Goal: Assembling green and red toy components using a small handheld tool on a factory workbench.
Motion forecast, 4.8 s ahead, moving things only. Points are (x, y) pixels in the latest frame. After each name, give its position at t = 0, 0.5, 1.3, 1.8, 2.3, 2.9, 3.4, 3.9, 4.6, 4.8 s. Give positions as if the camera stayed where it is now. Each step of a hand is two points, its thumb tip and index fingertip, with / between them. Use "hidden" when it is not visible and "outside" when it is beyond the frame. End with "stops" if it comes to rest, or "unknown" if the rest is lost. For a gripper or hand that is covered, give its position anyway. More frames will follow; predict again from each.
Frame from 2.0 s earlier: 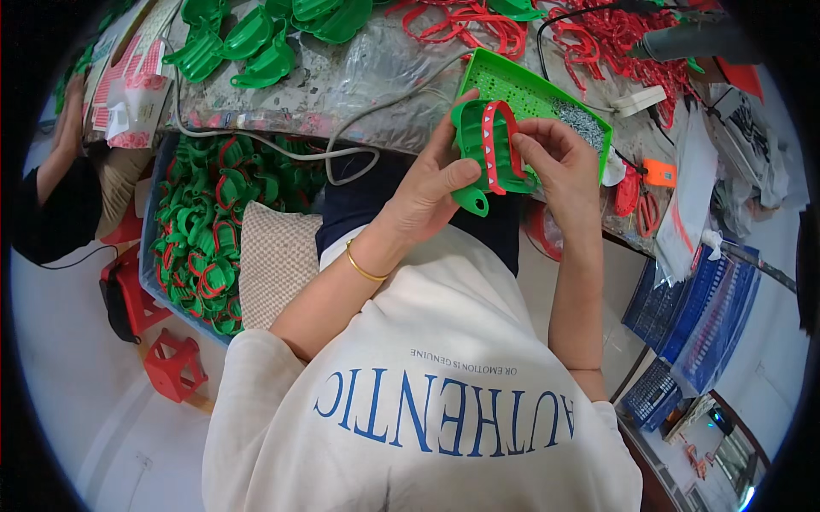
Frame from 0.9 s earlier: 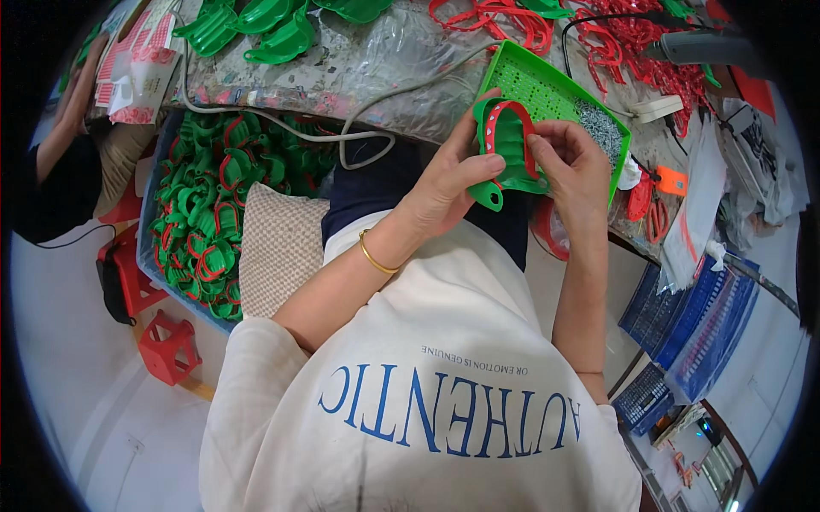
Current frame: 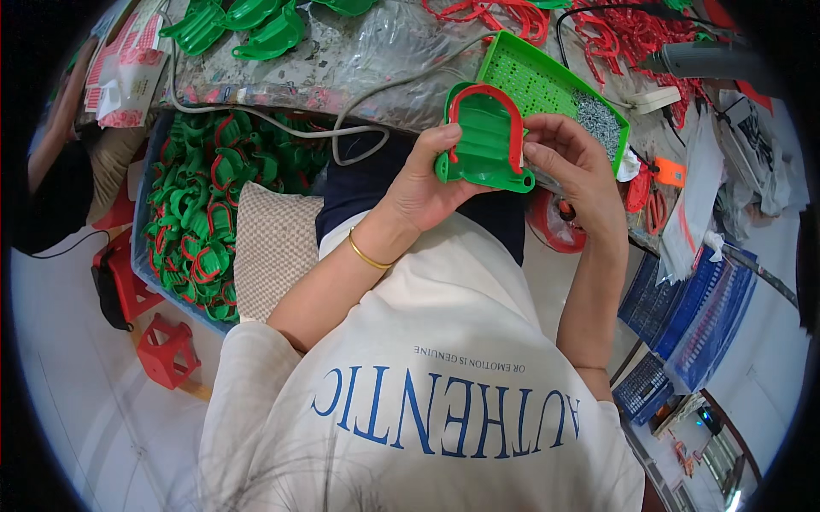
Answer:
green plastic toy jaw: (484, 141) (483, 177) (484, 194) (481, 195) (481, 194) (481, 193) (483, 195) (478, 194) stops
red U-shaped toy teeth strip: (487, 118) (488, 155) (492, 175) (487, 175) (487, 176) (488, 174) (489, 176) (485, 175) stops
gray electric screwdriver: (707, 60) (728, 48) (681, 114) (630, 95) (622, 92) (637, 135) (614, 139) (632, 130) (601, 107) (598, 107)
left hand: (453, 121)/(498, 121) (453, 152)/(510, 159) (459, 167)/(514, 180) (453, 168)/(507, 182) stops
right hand: (529, 148)/(524, 126) (705, 68)/(723, 67) (617, 76)/(622, 64) (580, 66)/(587, 61) (578, 66)/(583, 61) (585, 97)/(590, 78) (576, 109)/(580, 96) (594, 100)/(601, 80) (560, 82)/(567, 72) (560, 82)/(567, 72)

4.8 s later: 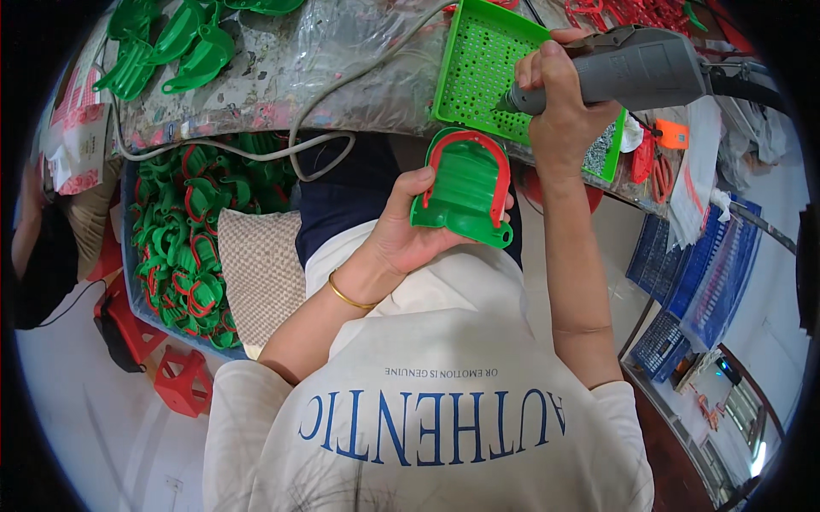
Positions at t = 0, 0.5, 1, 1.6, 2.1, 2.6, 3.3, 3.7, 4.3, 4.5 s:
red U-shaped toy teeth strip: (468, 163) (466, 157) (467, 158) (471, 165) (464, 162) (463, 162) (452, 150) stops
gray electric screwdriver: (609, 76) (657, 187) (644, 199) (686, 227) (614, 76) (605, 80) (613, 137) (604, 155) (596, 161) (593, 172)
left hand: (427, 162)/(496, 168) (428, 159)/(490, 162) (428, 163)/(486, 161) (442, 165)/(487, 161) (425, 162)/(489, 168) (424, 159)/(488, 164) (423, 149)/(478, 148) stops
right hand: (547, 44)/(553, 31) (624, 155)/(614, 101) (593, 176)/(593, 131) (641, 218)/(650, 162) (542, 49)/(551, 31) (543, 52)/(549, 41) (509, 117)/(501, 70) (510, 136)/(495, 84) (518, 138)/(499, 83) (513, 147)/(494, 99)

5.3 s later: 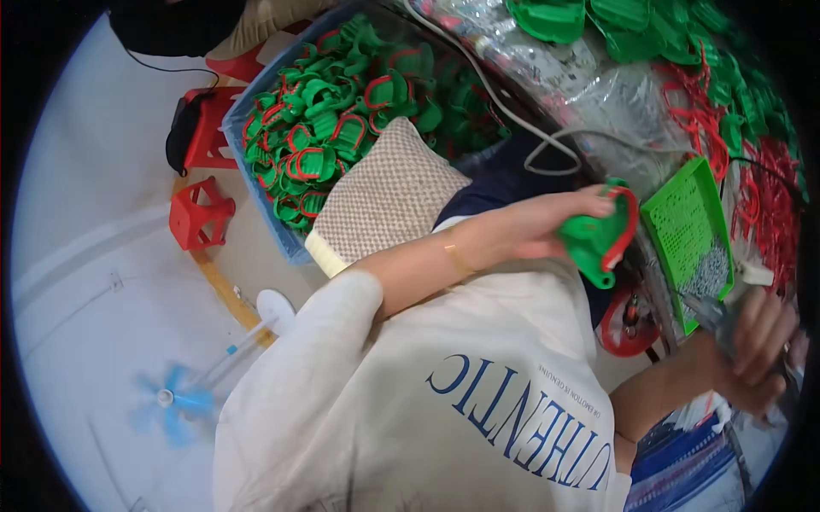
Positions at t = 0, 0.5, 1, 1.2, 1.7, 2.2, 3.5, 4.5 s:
green plastic toy jaw: (598, 234) (386, 74) hidden hidden hidden hidden hidden hidden
red U-shaped toy teeth strip: (623, 225) (387, 64) hidden hidden hidden hidden hidden hidden
gray electric screwdriver: (750, 346) (795, 300) hidden hidden hidden hidden hidden hidden
green plastic toy jaw: (620, 12) (620, 12) (620, 12) outside (695, 227) (665, 197) (630, 183) (661, 192)
green plastic toy jaw: hidden hidden hidden hidden (742, 79) (742, 79) (632, 82) (633, 89)
left hand: (610, 204)/(629, 205) (371, 77)/(370, 81) outside outside (660, 204)/(677, 195) (633, 144)/(666, 172) (597, 142)/(627, 160) (630, 138)/(662, 180)

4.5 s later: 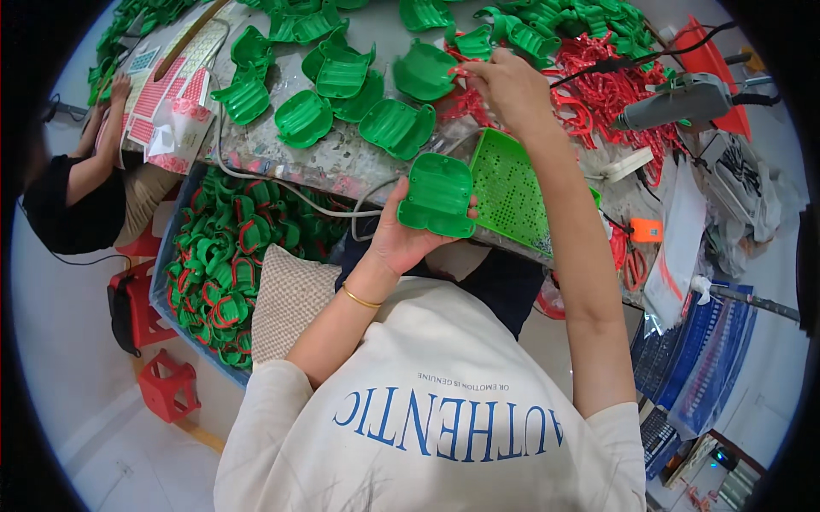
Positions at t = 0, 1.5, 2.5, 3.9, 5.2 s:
green plastic toy jaw: (438, 196) (417, 174) (465, 185) (485, 195) (495, 208)
red U-shaped toy teeth strip: hidden (473, 67) (481, 181) (504, 196) (501, 191)
left hand: (400, 174)/(457, 177) (374, 157)/(430, 150) (428, 166)/(476, 162) (465, 196)/(479, 159) (488, 208)/(488, 172)
right hand: (470, 77)/(467, 63) (493, 63)/(495, 59) (511, 173)/(511, 153) (517, 192)/(516, 185) (522, 199)/(526, 193)

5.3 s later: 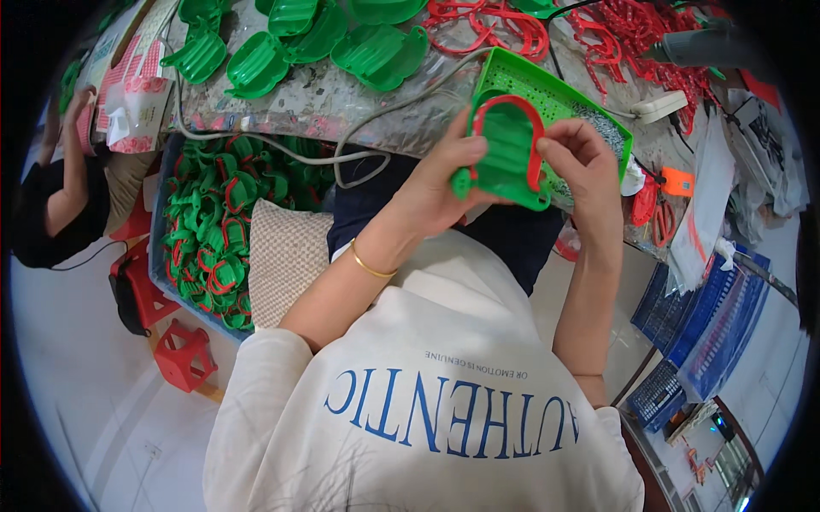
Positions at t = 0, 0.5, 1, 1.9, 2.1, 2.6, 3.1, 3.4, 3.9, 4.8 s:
gray electric screwdriver: (707, 49) (718, 55) (686, 98) (608, 89) (616, 93) (665, 155) (655, 154) (650, 174) (631, 124) (623, 124)
green plastic toy jaw: (505, 152) (504, 204) (500, 204) (491, 207) (493, 205) (495, 205) (496, 205) (496, 209) (494, 216) (489, 214)
red U-shaped toy teeth strip: (510, 128) (512, 184) (508, 184) (499, 187) (501, 185) (503, 185) (503, 185) (504, 189) (503, 196) (499, 192)
left hand: (488, 145)/(501, 111) (481, 175)/(533, 188) (472, 175)/(529, 193) (462, 177)/(521, 194) (464, 175)/(522, 194) (468, 176)/(524, 193) (471, 179)/(523, 192) (471, 184)/(525, 196) (472, 186)/(523, 205) (465, 181)/(521, 200)
right hand: (541, 141)/(546, 131) (711, 77)/(716, 47) (627, 58)/(629, 43) (561, 63)/(569, 59) (568, 63)/(577, 59) (619, 107)/(614, 86) (602, 112)/(599, 98) (593, 126)/(593, 112) (581, 89)/(587, 76) (576, 88)/(583, 80)

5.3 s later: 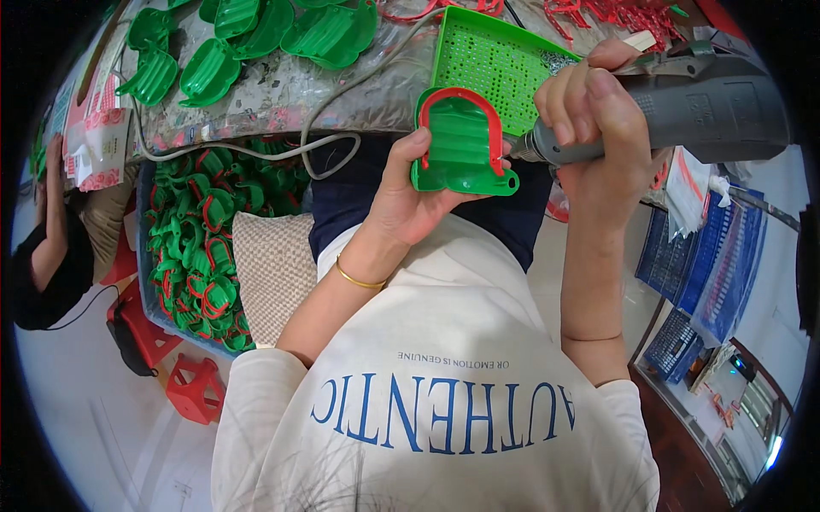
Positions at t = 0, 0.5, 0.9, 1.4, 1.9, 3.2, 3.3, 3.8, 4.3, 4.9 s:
gray electric screwdriver: (660, 118) (652, 128) (640, 128) (690, 131) (584, 52) (563, 78) (561, 84) (528, 125) (580, 148) (670, 42)
green plastic toy jaw: (460, 145) (461, 146) (456, 144) (438, 156) (426, 143) (455, 161) (453, 162) (458, 172) (428, 175) (221, 202)
red U-shaped toy teeth strip: (461, 120) (464, 121) (459, 120) (439, 133) (426, 116) (441, 119) (440, 119) (451, 126) (440, 142) (217, 194)
left hand: (423, 123)/(483, 121) (423, 123)/(482, 119) (415, 119)/(478, 117) (407, 133)/(467, 131) (378, 126)/(450, 117) (409, 126)/(467, 115) (409, 126)/(467, 116) (419, 132)/(474, 125) (392, 148)/(423, 107) (222, 189)/(207, 191)
right hand: (607, 83)/(588, 52) (593, 92)/(581, 65) (595, 99)/(581, 68) (637, 111)/(633, 73) (518, 34)/(526, 25) (478, 50)/(464, 23) (478, 57)/(465, 27) (499, 102)/(456, 66) (681, 137)/(627, 11) (693, 21)/outside

